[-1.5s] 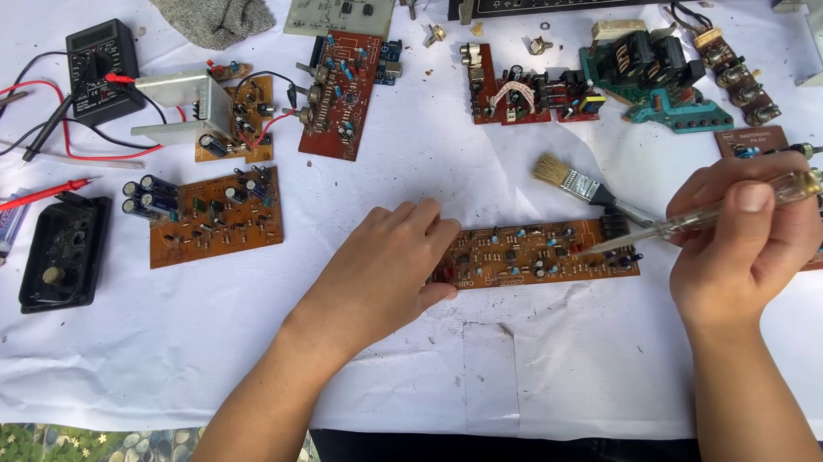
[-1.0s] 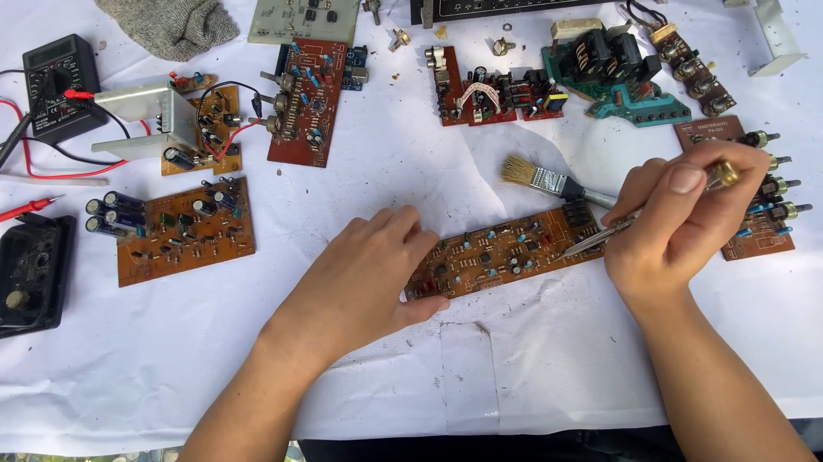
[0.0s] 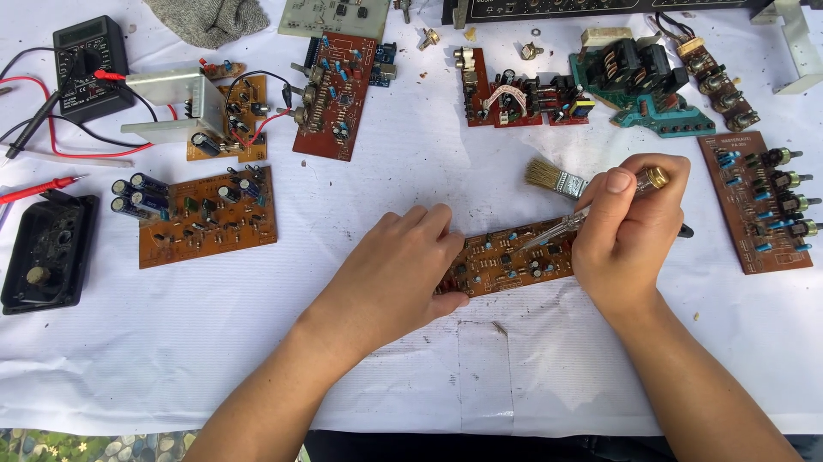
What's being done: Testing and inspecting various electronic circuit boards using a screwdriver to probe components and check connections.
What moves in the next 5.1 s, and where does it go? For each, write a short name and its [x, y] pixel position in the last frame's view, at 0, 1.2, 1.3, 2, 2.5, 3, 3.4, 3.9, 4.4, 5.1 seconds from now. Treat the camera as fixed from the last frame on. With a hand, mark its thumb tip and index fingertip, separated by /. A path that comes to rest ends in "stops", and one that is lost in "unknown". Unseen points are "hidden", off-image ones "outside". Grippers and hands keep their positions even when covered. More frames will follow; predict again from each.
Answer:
clear tester screwdriver with brass cap: [592, 213] [595, 216] [590, 207] [581, 199] [585, 197] [584, 200] [581, 208] [578, 210] [578, 213] [552, 232]
left hand: [464, 304]/[447, 261] [468, 301]/[448, 260] [466, 300]/[446, 259] [466, 301]/[444, 264] [465, 300]/[453, 255] [466, 301]/[457, 249] [467, 299]/[458, 247] [465, 299]/[455, 249] [465, 300]/[454, 249] [487, 311]/[460, 246]
right hand: [623, 170]/[624, 177] [617, 182]/[626, 176] [614, 172]/[618, 167] [606, 156]/[602, 163] [598, 153]/[606, 162] [602, 153]/[606, 160] [586, 169]/[602, 175] [586, 167]/[603, 175] [584, 172]/[603, 179] [533, 214]/[561, 206]

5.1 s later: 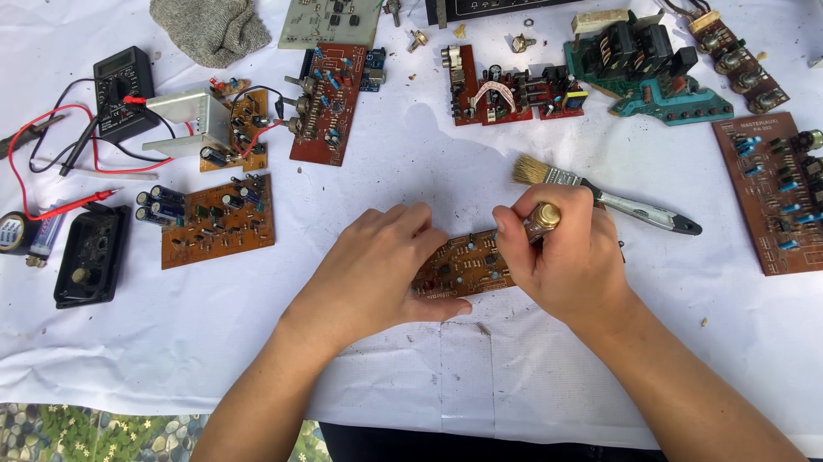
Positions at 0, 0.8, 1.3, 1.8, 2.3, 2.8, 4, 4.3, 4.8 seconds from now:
clear tester screwdriver with brass cap: [525, 234] [596, 228] [527, 251] [527, 251] [513, 264] [522, 257] stops
long narrow brown circuit board: [504, 258] [520, 273] [511, 284] stops
left hand: [464, 313]/[439, 249] [470, 301]/[478, 236] [459, 299]/[484, 244] stops
right hand: [503, 216]/[535, 206] [597, 212]/[620, 199] [507, 260]/[537, 236] [510, 260]/[536, 238] [493, 282]/[519, 247] [508, 266]/[532, 241] [502, 275]/[526, 249] stops

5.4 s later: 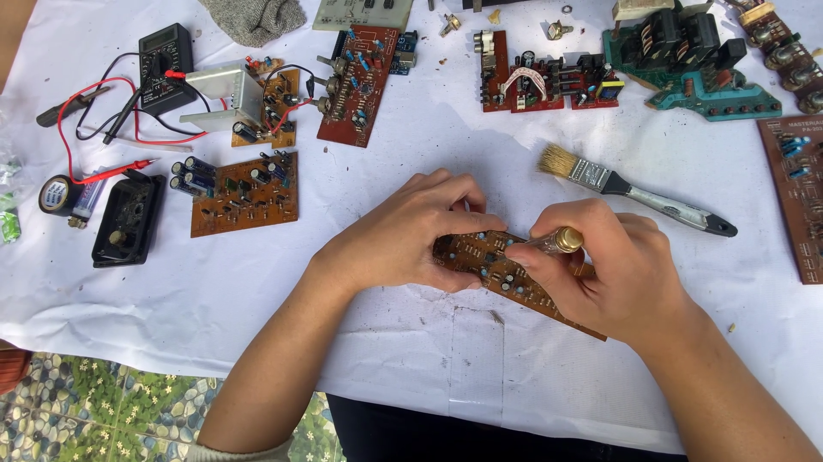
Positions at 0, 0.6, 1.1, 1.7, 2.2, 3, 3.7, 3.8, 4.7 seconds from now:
clear tester screwdriver with brass cap: [536, 246] [537, 247] [537, 249] [539, 253] [554, 251] [649, 242] [650, 232] [653, 230] [685, 219]
long narrow brown circuit board: [522, 275] [521, 274] [522, 275] [522, 275] [524, 276] [532, 274] [539, 275] [536, 274] [521, 257]
left hand: [478, 283]/[507, 233] [476, 287]/[504, 232] [476, 286]/[505, 233] [476, 287]/[503, 235] [478, 287]/[505, 234] [493, 289]/[486, 260] [508, 311]/[493, 270] [511, 317]/[497, 268] [517, 292]/[505, 261]
right hand: [515, 255]/[548, 230] [516, 254]/[548, 232] [517, 259]/[545, 237] [526, 248]/[553, 235] [547, 237]/[572, 234] [671, 221]/[695, 220] [683, 207]/[697, 208] [688, 205]/[701, 205] [743, 185]/[751, 191]

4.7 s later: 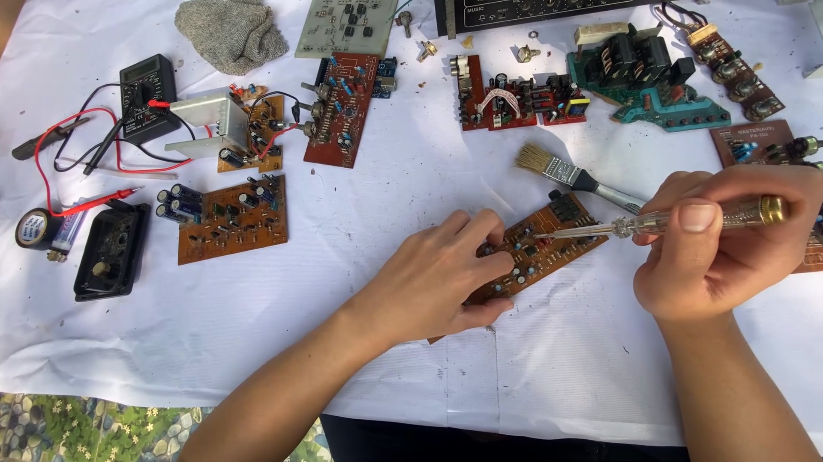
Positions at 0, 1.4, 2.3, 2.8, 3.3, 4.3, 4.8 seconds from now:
clear tester screwdriver with brass cap: [655, 223] [589, 233] [571, 236] stops
right hand: [700, 191]/[709, 195] [595, 203]/[609, 210] [576, 209]/[593, 215] stops

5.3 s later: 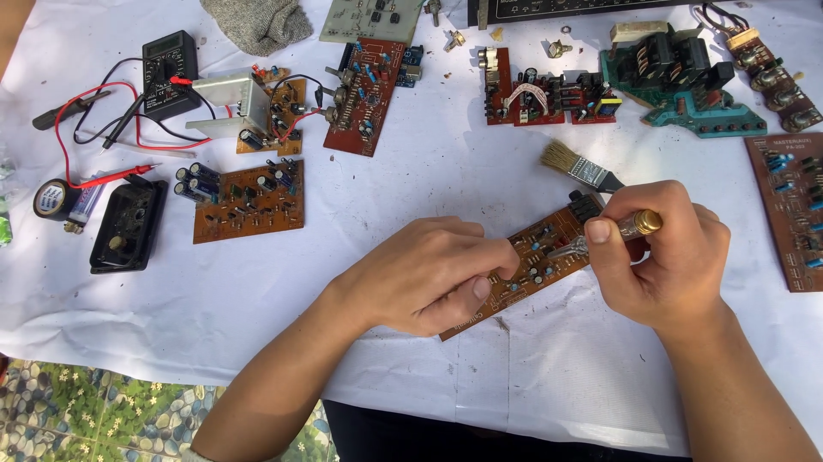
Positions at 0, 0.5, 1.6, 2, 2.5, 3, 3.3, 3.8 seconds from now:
left hand: [492, 282]/[499, 280] [500, 296]/[499, 299] [521, 369]/[519, 293] [520, 367]/[516, 295] [521, 368]/[515, 297] [522, 366]/[515, 296] [518, 371]/[515, 297] [510, 408]/[470, 348]

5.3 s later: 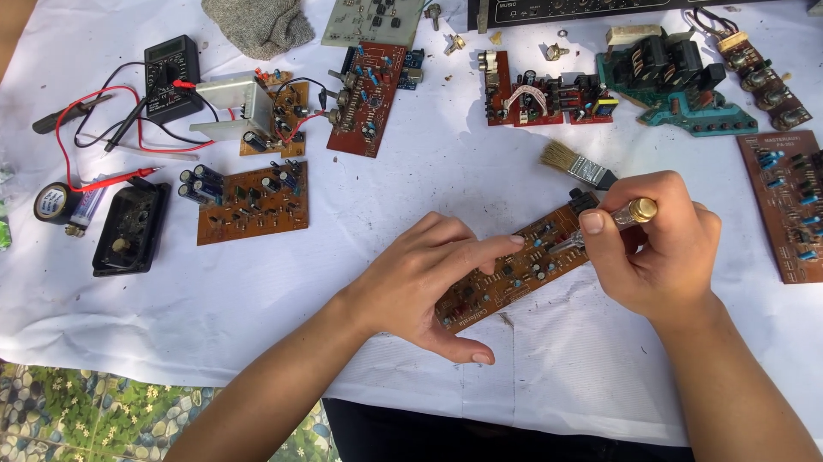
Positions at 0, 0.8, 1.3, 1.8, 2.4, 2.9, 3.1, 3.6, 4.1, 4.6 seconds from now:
clear tester screwdriver with brass cap: [599, 230] [576, 253] [547, 266] [541, 267] [540, 270] [542, 272] [544, 273] [543, 284] [546, 277] [550, 273]
left hand: [496, 361]/[515, 246] [446, 236]/[470, 184] [463, 247]/[480, 205] [461, 250]/[482, 212] [464, 249]/[482, 211] [461, 248]/[481, 208] [465, 254]/[486, 216] [459, 290]/[481, 255] [464, 283]/[480, 261] [437, 278]/[450, 270]
right hand: [595, 206]/[616, 212] [584, 238]/[591, 227] [552, 254]/[560, 245] [547, 254]/[556, 245] [548, 263]/[557, 247] [549, 267]/[557, 252] [549, 267]/[559, 255] [545, 279]/[552, 263] [547, 271]/[555, 257] [555, 262]/[565, 249]

